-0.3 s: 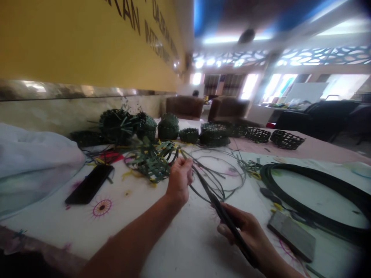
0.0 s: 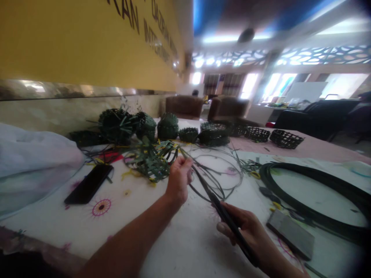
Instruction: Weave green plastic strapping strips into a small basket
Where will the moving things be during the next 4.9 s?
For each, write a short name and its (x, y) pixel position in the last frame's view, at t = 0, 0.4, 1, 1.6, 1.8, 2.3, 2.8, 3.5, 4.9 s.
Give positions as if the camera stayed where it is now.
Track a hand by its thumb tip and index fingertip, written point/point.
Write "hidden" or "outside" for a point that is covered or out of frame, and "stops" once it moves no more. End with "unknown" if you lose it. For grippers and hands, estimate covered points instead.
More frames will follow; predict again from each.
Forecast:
left hand: (195, 157)/(185, 166) (189, 154)/(184, 162) (193, 156)/(186, 165) (196, 159)/(193, 166) (193, 157)/(187, 164) (199, 161)/(192, 167) (188, 155)/(181, 161) (191, 156)/(185, 164) (196, 159)/(188, 167)
right hand: (214, 223)/(216, 221) (214, 222)/(211, 214) (214, 222)/(212, 218) (215, 220)/(214, 217) (215, 223)/(215, 221) (215, 222)/(215, 219) (213, 229)/(215, 227) (214, 226)/(215, 224) (214, 224)/(213, 219)

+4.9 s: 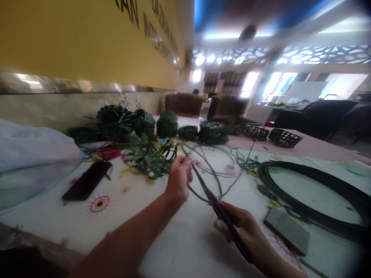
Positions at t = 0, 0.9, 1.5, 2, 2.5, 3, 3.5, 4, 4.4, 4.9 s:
right hand: (212, 221)/(211, 216) (212, 222)/(209, 217) (210, 223)/(205, 205) (211, 222)/(210, 215) (211, 219)/(209, 209) (212, 221)/(213, 217) (212, 220)/(211, 214) (210, 222)/(210, 217) (210, 223)/(207, 214) (209, 223)/(207, 207)

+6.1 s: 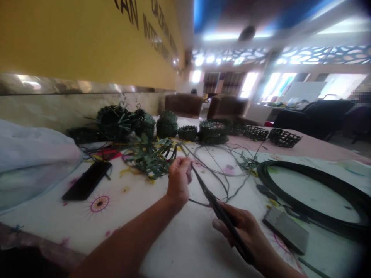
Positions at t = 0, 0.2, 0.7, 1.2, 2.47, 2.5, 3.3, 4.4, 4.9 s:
right hand: (211, 219)/(210, 219) (209, 222)/(208, 216) (211, 219)/(210, 217) (210, 220)/(207, 209) (212, 219)/(208, 216) (212, 219)/(208, 215) (210, 221)/(208, 216) (210, 220)/(207, 208) (209, 222)/(206, 212)

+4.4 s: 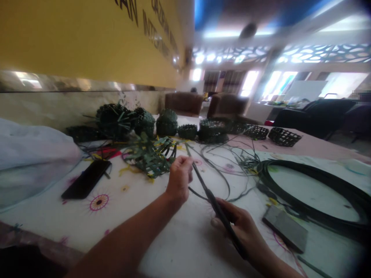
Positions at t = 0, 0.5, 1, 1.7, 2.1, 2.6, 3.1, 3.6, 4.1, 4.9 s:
left hand: (196, 159)/(190, 164) (191, 155)/(186, 161) (195, 158)/(189, 164) (195, 158)/(187, 167) (189, 156)/(181, 166) (194, 159)/(186, 168) (196, 159)/(188, 164) (192, 158)/(186, 163) (196, 159)/(190, 164) (194, 157)/(190, 164)
right hand: (210, 219)/(207, 207) (208, 221)/(205, 211) (209, 221)/(204, 203) (208, 222)/(203, 202) (209, 222)/(206, 218) (209, 219)/(204, 208) (210, 219)/(205, 203) (210, 217)/(206, 209) (212, 216)/(208, 212) (210, 217)/(208, 214)

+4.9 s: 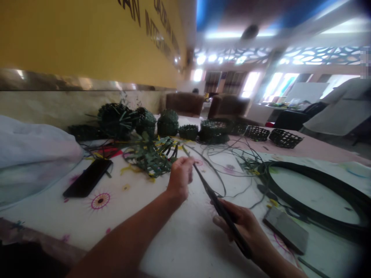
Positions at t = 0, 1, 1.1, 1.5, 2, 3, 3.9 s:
right hand: (211, 217)/(209, 213) (210, 217)/(208, 210) (210, 218)/(207, 206) (212, 216)/(210, 216) (211, 217)/(207, 207) (211, 215)/(215, 217) (211, 219)/(212, 218)

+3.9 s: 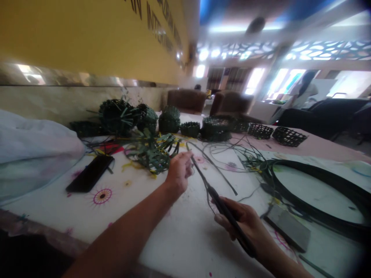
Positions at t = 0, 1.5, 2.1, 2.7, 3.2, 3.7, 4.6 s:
black scissors: (218, 200) (218, 198) (216, 201) (217, 201) (217, 201) (217, 198) (298, 173)
long green plastic strapping strip: (208, 158) (207, 158) (203, 155) (201, 155) (201, 156) (202, 155) (211, 199)
left hand: (194, 152)/(188, 158) (194, 152)/(188, 159) (189, 148)/(187, 154) (191, 152)/(188, 158) (196, 154)/(189, 160) (194, 152)/(189, 160) (194, 139)/(188, 147)
right hand: (212, 215)/(213, 215) (212, 214)/(213, 210) (211, 218)/(212, 216) (212, 219)/(213, 216) (213, 216)/(208, 206) (212, 214)/(207, 200) (294, 176)/(304, 173)

